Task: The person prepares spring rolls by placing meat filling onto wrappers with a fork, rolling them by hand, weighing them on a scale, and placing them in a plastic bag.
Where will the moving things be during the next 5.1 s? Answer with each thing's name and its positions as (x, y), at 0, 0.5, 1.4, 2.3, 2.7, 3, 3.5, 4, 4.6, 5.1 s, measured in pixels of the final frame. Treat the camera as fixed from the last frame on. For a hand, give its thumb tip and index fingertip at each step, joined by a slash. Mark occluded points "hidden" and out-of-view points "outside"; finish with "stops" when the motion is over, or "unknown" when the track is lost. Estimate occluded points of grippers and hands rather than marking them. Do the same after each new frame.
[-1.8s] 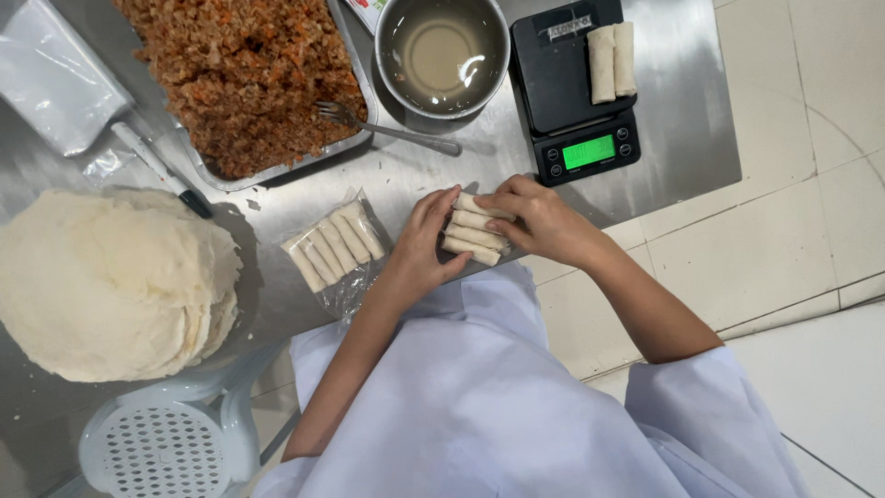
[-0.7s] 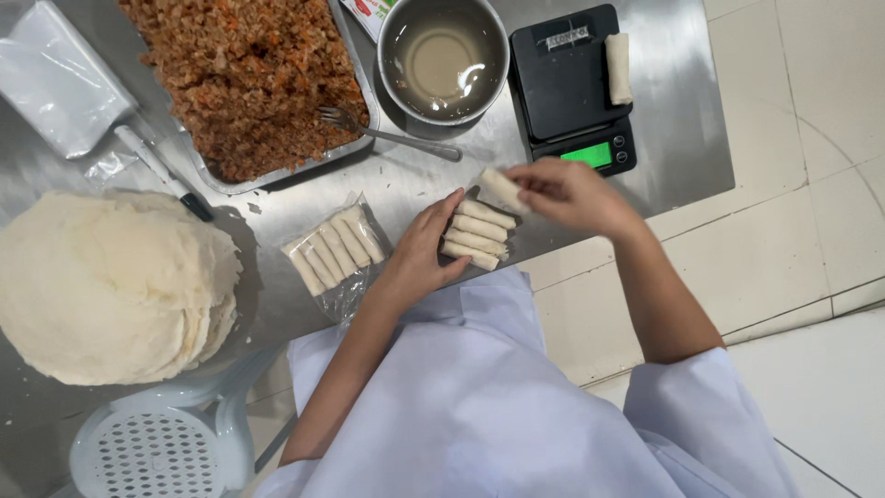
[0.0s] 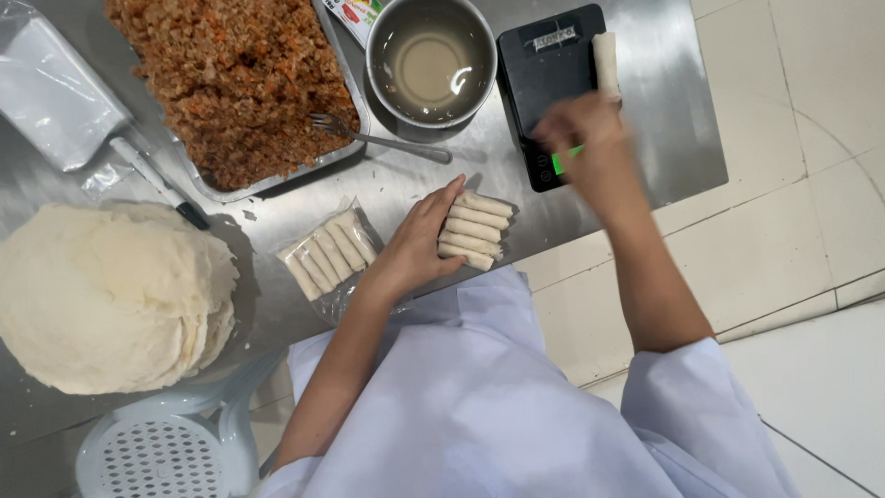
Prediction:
spring roll: (606, 64) (492, 180) hidden hidden hidden hidden hidden hidden hidden hidden
bunch of spring rolls: (474, 231) (474, 229) (469, 233) (455, 228) (466, 312) (427, 312) (444, 325) (430, 314) (430, 288) (426, 279)
clear plastic bag of spring rolls: (332, 259) (332, 259) (332, 259) (327, 261) (363, 246) (357, 246) (361, 253) (361, 247) (367, 254) (368, 255)
left hand: (460, 265)/(462, 174) (459, 262)/(456, 172) (464, 261)/(485, 172) (354, 289)/(353, 284) (417, 300)/(411, 287) (397, 274)/(399, 270) (409, 295)/(396, 289) (411, 314)/(399, 298) (408, 317)/(407, 322) (413, 316)/(409, 317)
right hand: (539, 143)/(546, 121) (511, 190)/(497, 164) (452, 280)/(476, 188) (440, 246)/(472, 189) (464, 353)/(455, 279) (429, 349)/(412, 295) (443, 357)/(424, 304) (431, 344)/(418, 295) (417, 314)/(428, 275) (423, 304)/(427, 264)

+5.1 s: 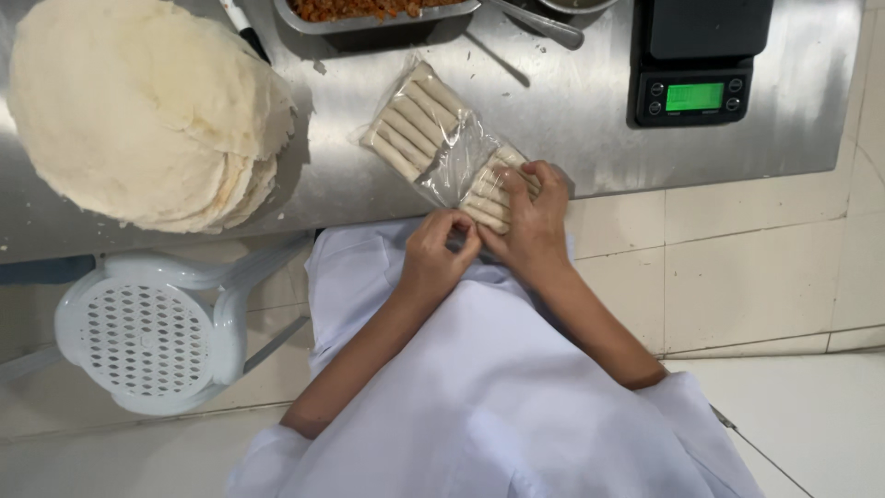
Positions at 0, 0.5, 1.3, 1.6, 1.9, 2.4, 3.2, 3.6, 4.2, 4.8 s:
bunch of spring rolls: (496, 191) (467, 189) (481, 186) (478, 186) (456, 185) (447, 182) (384, 139) (394, 152) (400, 153) (405, 168)
clear plastic bag of spring rolls: (440, 149) (439, 150) (462, 151) (457, 154) (442, 154) (440, 152) (369, 121) (378, 130) (379, 136) (382, 147)
colorful product label: outside outside outside outside outside outside outside outside outside (463, 240)
left hand: (469, 229)/(468, 227) (465, 242)/(453, 221) (491, 232)/(473, 215) (468, 240)/(456, 216) (441, 244)/(441, 250) (470, 213)/(462, 202) (356, 199)/(347, 211) (431, 201)/(410, 182) (418, 212)/(415, 214) (459, 244)/(455, 239)
right hand: (478, 222)/(502, 175) (507, 206)/(521, 186) (532, 215)/(532, 200) (486, 219)/(488, 188) (453, 215)/(475, 186) (494, 219)/(493, 219) (454, 143)/(468, 143) outside outside (471, 238)/(467, 232)

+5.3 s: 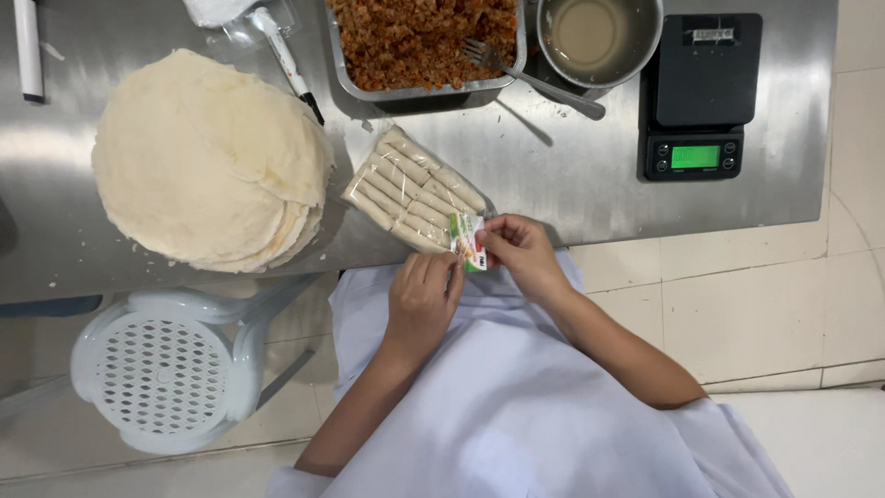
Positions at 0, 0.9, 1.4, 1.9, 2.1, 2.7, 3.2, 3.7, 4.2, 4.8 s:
bunch of spring rolls: (437, 212) (431, 218) (482, 245) hidden hidden hidden hidden hidden hidden hidden
clear plastic bag of spring rolls: (416, 196) (403, 205) (454, 232) outside outside outside stops
colorful product label: (467, 241) (403, 218) (454, 234) outside outside hidden hidden hidden hidden hidden
torn wrapper piece: hidden hidden (225, 173) (245, 111) (286, 168) (457, 170) (538, 169) stops
left hand: (462, 260)/(460, 261) (464, 273)/(455, 261) (242, 139)/(192, 149) (258, 149)/(240, 161) (307, 202)/(283, 175) (426, 162)/(425, 157) (301, 173)/(253, 150) (275, 167)/(242, 139) (270, 184)/(239, 154) (261, 221)/(235, 187)
right hand: (478, 238)/(479, 235) (453, 230)/(439, 221) (516, 245)/(505, 254) outside outside (648, 69)/(643, 75) (534, 200)/(540, 197) (466, 219)/(469, 205) (282, 186)/(269, 180) (323, 177)/(306, 164)

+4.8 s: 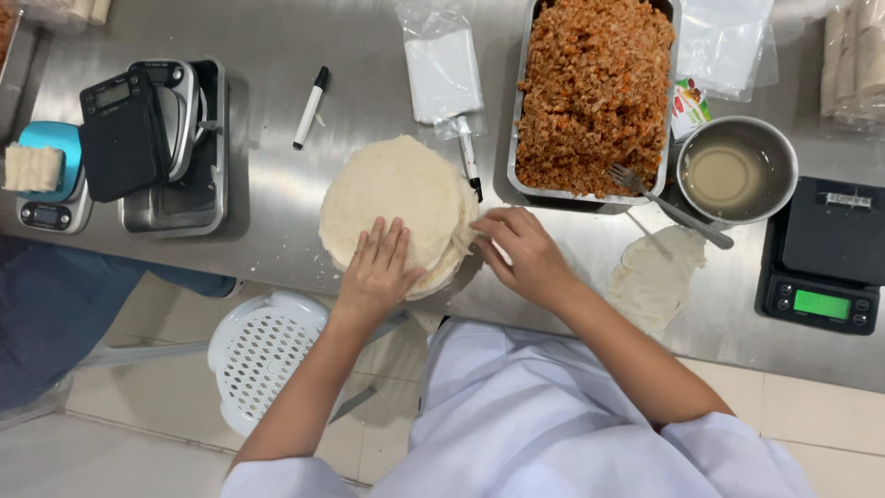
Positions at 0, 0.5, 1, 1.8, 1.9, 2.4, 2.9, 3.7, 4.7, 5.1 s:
thin stack of round wrappers: (393, 205) (389, 207) (503, 282) (541, 295) (538, 294) (547, 297) (535, 273) stops
thin stack of round wrappers: hidden hidden hidden hidden hidden hidden (374, 222) (394, 207) stops
left hand: (416, 260)/(410, 231) (390, 248)/(385, 222) (393, 247)/(405, 238) (501, 357)/(492, 323) (510, 357)/(485, 317) (510, 335)/(500, 320) (327, 252)/(309, 242) (497, 336)/(486, 310) (523, 344)/(497, 322) (503, 342)/(490, 329)
right hand: (483, 240)/(476, 228) (650, 295)/(659, 283) (566, 297)/(608, 232) (514, 355)/(514, 346) (521, 345)/(520, 345) (494, 381)/(521, 309) (594, 323)/(587, 304) (561, 360)/(571, 360) (529, 324)/(530, 329) (507, 330)/(515, 322)

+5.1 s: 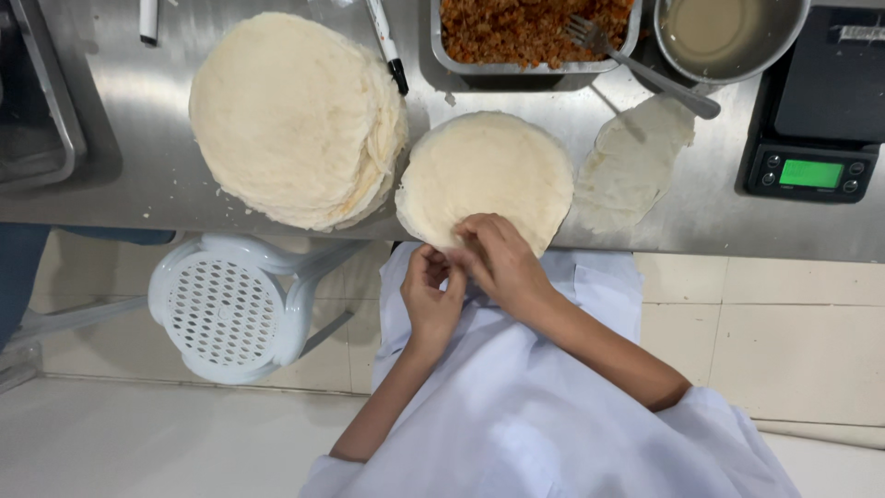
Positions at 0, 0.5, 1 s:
thin stack of round wrappers: (485, 184) (491, 197) (499, 208)
left hand: (457, 263)/(441, 250) (445, 254)/(440, 260) (460, 256)/(431, 233)
right hand: (453, 252)/(462, 242) (475, 231)/(477, 233) (488, 217)/(490, 216)

